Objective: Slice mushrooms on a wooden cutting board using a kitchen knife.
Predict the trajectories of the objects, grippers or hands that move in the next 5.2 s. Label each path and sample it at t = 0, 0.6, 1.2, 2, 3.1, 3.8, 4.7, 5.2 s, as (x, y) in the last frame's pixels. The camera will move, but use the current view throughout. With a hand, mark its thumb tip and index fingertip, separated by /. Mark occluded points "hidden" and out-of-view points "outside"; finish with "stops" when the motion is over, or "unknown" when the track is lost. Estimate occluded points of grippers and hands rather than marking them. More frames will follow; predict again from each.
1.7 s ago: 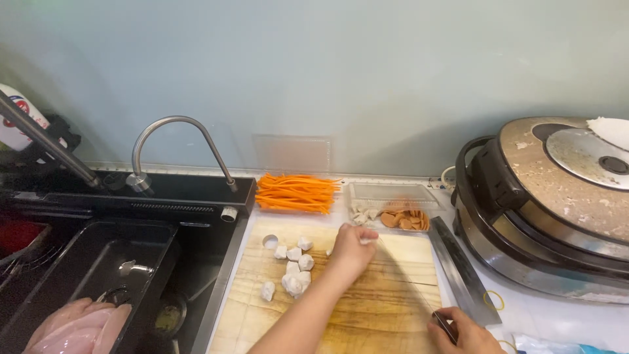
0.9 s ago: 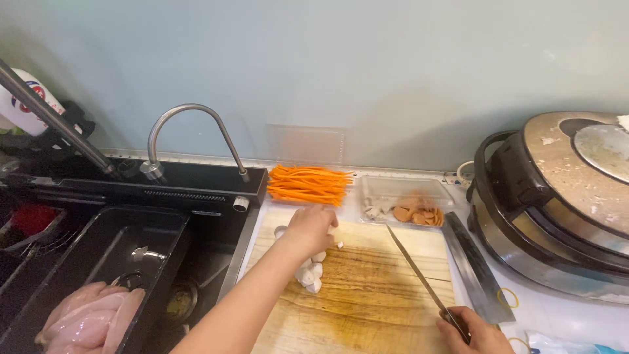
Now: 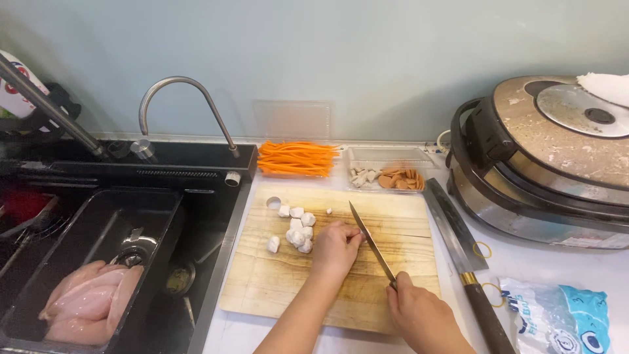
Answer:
kitchen knife with pointed blade: (383, 264) (392, 272) (379, 270) (413, 272) (422, 288) (414, 260) (410, 244) (416, 253)
small white mushroom: (360, 236) (357, 234) (353, 237) (378, 234) (371, 236) (366, 230) (359, 172) hidden
small white mushroom: (309, 219) (309, 219) (309, 219) (309, 219) (309, 219) (309, 219) (309, 219) (322, 213)
left hand: (363, 237)/(358, 233) (349, 231)/(349, 233) (355, 239)/(347, 240) (375, 227)/(364, 233) (364, 227)/(361, 229) (374, 222)/(379, 215) (336, 177)/(336, 171) (324, 224)/(328, 211)
right hand: (389, 290)/(403, 294) (397, 295)/(411, 302) (384, 294)/(396, 307) (414, 288)/(428, 307) (428, 305)/(439, 323) (417, 271)/(415, 289) (414, 260)/(412, 273) (416, 270)/(413, 285)

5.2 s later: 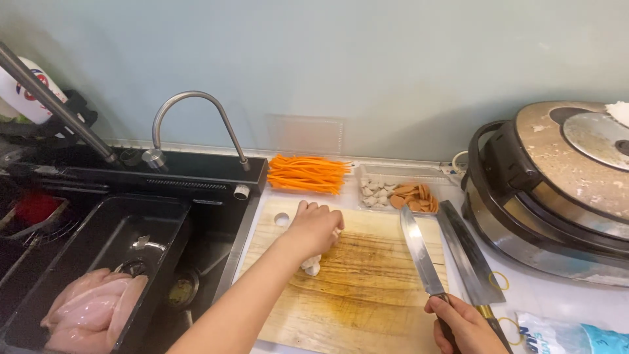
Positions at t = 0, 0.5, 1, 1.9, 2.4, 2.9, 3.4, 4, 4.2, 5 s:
kitchen knife with pointed blade: (430, 278) (406, 294) (392, 284) (395, 301) (394, 300) (416, 297) (407, 288) (443, 284) (444, 286) (427, 286)
small white mushroom: (334, 233) (376, 256) (372, 255) (365, 258) (365, 254) (384, 256) (386, 251) (395, 255) (391, 249) (378, 197)
left hand: (336, 243)/(340, 229) (376, 257)/(372, 250) (374, 256)/(370, 253) (364, 255)/(360, 256) (363, 253)/(357, 250) (381, 252)/(374, 251) (389, 258)/(377, 254) (401, 263)/(401, 251) (389, 253)/(395, 248) (302, 209)/(303, 202)
right hand: (430, 297)/(426, 312) (410, 321)/(422, 326) (396, 308)/(410, 321) (404, 330)/(419, 334) (399, 320)/(412, 337) (417, 323)/(433, 339) (410, 305)/(423, 314) (440, 299)/(453, 321) (444, 301)/(454, 322) (431, 312)/(440, 316)

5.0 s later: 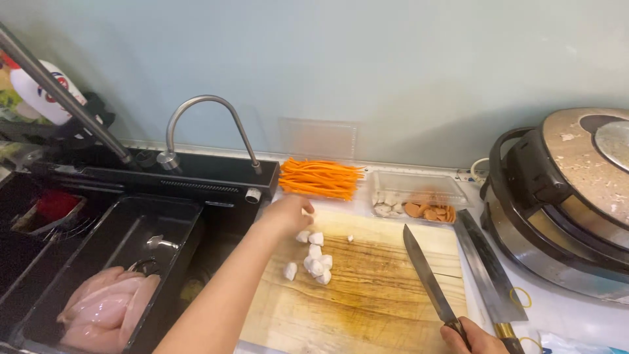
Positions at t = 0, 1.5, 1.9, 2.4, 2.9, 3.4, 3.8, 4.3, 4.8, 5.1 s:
kitchen knife with pointed blade: (439, 301) (404, 305) (421, 326) (404, 316) (412, 331) (446, 320) (441, 321) (429, 320) (433, 332) (453, 319)
small white mushroom: (303, 236) (388, 271) (380, 270) (377, 272) (377, 273) (407, 279) (404, 278) (406, 282) (401, 280) (403, 276)
left hand: (310, 217)/(311, 209) (387, 272)/(381, 272) (378, 267)/(378, 262) (377, 272)/(373, 268) (377, 274)/(373, 271) (404, 273)/(396, 271) (401, 276)/(393, 275) (405, 278)/(398, 277) (398, 277)/(387, 273) (408, 282)/(400, 261)
right hand: (443, 328)/(452, 333) (410, 335)/(425, 341) outside (410, 349)/outside (418, 353)/outside (445, 345)/outside (441, 347)/outside (432, 346)/outside outside (450, 339)/outside

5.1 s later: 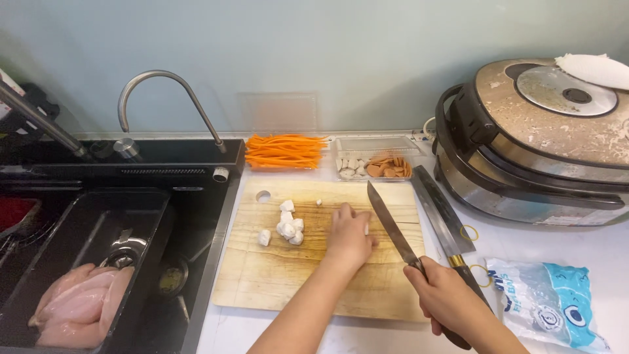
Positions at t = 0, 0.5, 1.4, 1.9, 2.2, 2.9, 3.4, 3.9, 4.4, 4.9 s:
kitchen knife with pointed blade: (409, 254) (387, 251) (402, 244) (402, 245) (398, 252) (371, 258) (383, 268) (365, 264) stops
small white mushroom: (367, 228) (350, 215) (352, 160) (349, 171) hidden hidden hidden hidden hidden hidden
small white mushroom: (287, 206) (287, 206) (287, 206) (292, 202) (351, 229) (350, 231) (342, 227) stops
left hand: (372, 233)/(364, 217) (350, 219)/(352, 207) (357, 161)/(353, 154) (297, 210)/(295, 202) (353, 231)/(345, 229) (352, 227)/(345, 230) (339, 227)/(337, 223) (340, 227)/(337, 228) (342, 227)/(337, 233) (341, 227)/(337, 233)
right hand: (407, 270)/(417, 290) (391, 268)/(389, 283) (405, 263)/(403, 273) (402, 261)/(400, 276) (396, 270)/(398, 282) (376, 279)/(389, 284) (389, 292)/(399, 297) (370, 287)/(386, 291) stops

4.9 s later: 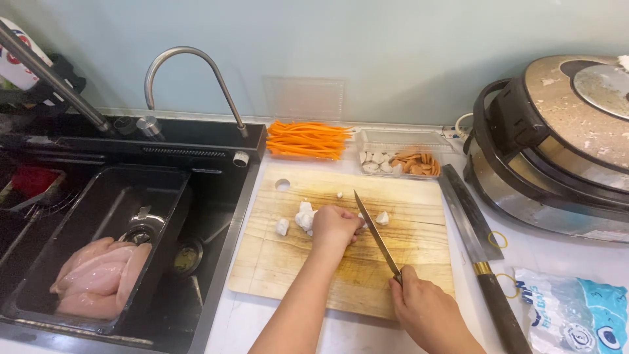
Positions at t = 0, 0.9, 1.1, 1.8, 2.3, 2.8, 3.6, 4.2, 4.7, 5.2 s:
kitchen knife with pointed blade: (387, 256) (422, 246) (427, 255) (421, 250) (409, 250) (413, 259) (449, 231) (442, 240) (419, 238) (422, 248)
small white mushroom: (363, 221) (383, 219) (396, 224) (396, 225) (391, 221) (388, 219) (413, 228) (384, 153) (371, 163) hidden
left hand: (363, 220)/(359, 226) (378, 216)/(375, 210) (392, 222)/(382, 222) (391, 222)/(384, 225) (388, 223)/(381, 222) (378, 220)/(369, 218) (418, 240)/(424, 227) (379, 158)/(385, 145) (306, 210)/(299, 203) (319, 213)/(319, 205)
right hand: (392, 282)/(408, 289) (420, 264)/(430, 285) (423, 272)/(434, 292) (421, 271)/(432, 289) (411, 273)/(423, 289) (422, 281)/(435, 293) (441, 245)/(451, 265) (442, 263)/(451, 266) (419, 262)/(426, 270) (422, 271)/(429, 282)

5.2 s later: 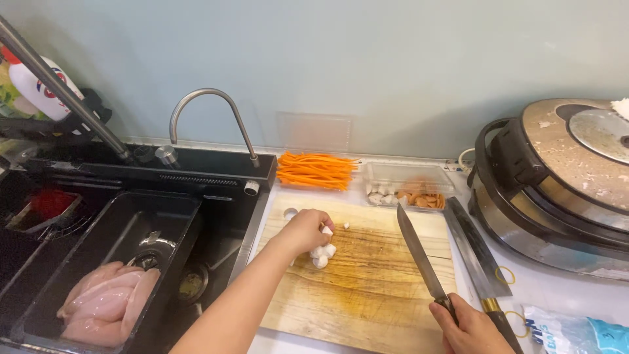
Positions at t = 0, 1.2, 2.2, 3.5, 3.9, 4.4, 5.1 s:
kitchen knife with pointed blade: (432, 281) (408, 286) (402, 287) (428, 285) (430, 296) (453, 276) (446, 276)
small white mushroom: (326, 231) (386, 252) (378, 252) (400, 248) (397, 249) (408, 249) (398, 180)
left hand: (329, 243)/(330, 234) (385, 254)/(381, 248) (374, 246)/(369, 246) (406, 251)/(393, 251) (394, 246)/(386, 248) (408, 254)/(414, 255) (411, 196)/(413, 193)
right hand: (433, 306)/(440, 317) (413, 316)/(429, 320) (405, 308)/(419, 313) (430, 310)/(444, 329) (436, 316)/(448, 333) (445, 289)/(457, 313) (443, 299)/(450, 306)

